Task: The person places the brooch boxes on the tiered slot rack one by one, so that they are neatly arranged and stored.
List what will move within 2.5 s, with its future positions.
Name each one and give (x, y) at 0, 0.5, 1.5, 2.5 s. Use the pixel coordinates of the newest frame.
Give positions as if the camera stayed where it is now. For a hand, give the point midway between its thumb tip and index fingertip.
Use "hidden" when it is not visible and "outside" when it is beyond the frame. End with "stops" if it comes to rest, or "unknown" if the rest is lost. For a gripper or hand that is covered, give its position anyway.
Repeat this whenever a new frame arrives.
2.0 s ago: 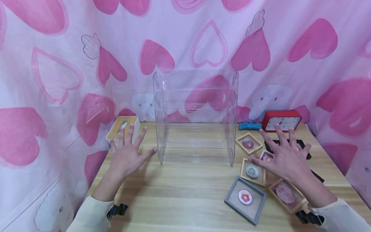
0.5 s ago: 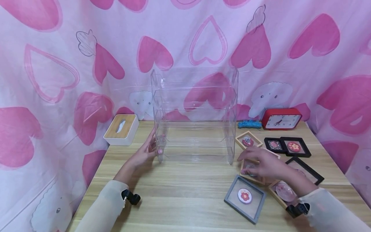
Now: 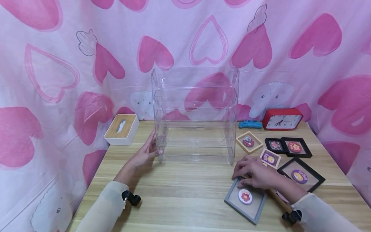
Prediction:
gray brooch box with red flower badge: (245, 198) (244, 196) (242, 166) (238, 114)
right hand: (236, 184) (237, 180) (249, 152) (253, 104)

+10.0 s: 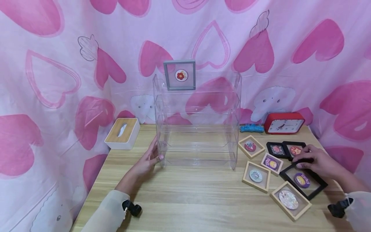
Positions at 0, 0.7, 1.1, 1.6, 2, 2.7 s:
large black brooch box with purple and yellow badge: (302, 180) (305, 175) (301, 161) (286, 140) (276, 121) (253, 88)
right hand: (300, 166) (309, 159) (310, 147) (302, 128) (293, 109) (275, 75)

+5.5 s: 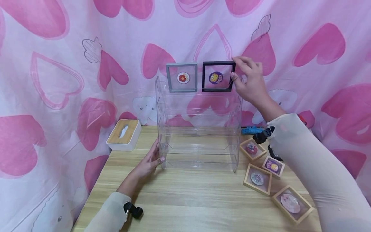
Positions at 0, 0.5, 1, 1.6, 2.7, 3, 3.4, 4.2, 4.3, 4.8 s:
wooden brooch box with red and green badge: (253, 149) (253, 149) (253, 149) (253, 149) (254, 145) (257, 142) (261, 137) (250, 126) (247, 124) (228, 112)
right hand: (233, 64) (250, 75) (252, 113) (251, 139) (254, 137) (258, 133) (263, 127) (257, 114) (254, 112) (237, 102)

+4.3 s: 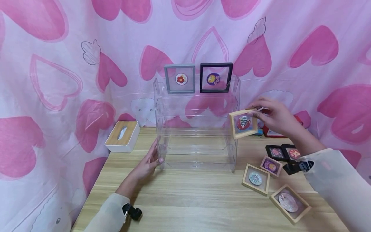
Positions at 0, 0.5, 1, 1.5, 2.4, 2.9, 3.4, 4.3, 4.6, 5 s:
wooden brooch box with red and green badge: (243, 123) (226, 111) (206, 102) (195, 99) (182, 104) stops
right hand: (251, 112) (235, 102) (214, 94) (201, 92) (188, 99) stops

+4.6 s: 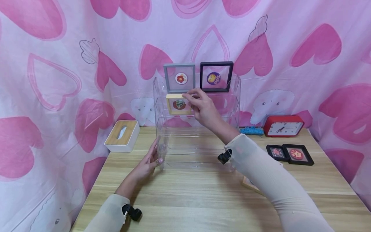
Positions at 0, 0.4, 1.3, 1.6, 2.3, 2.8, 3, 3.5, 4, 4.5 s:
right hand: (186, 99) (186, 99) (191, 98) (201, 99) (232, 104) (248, 118) (250, 126) (248, 154) (247, 170) (247, 171)

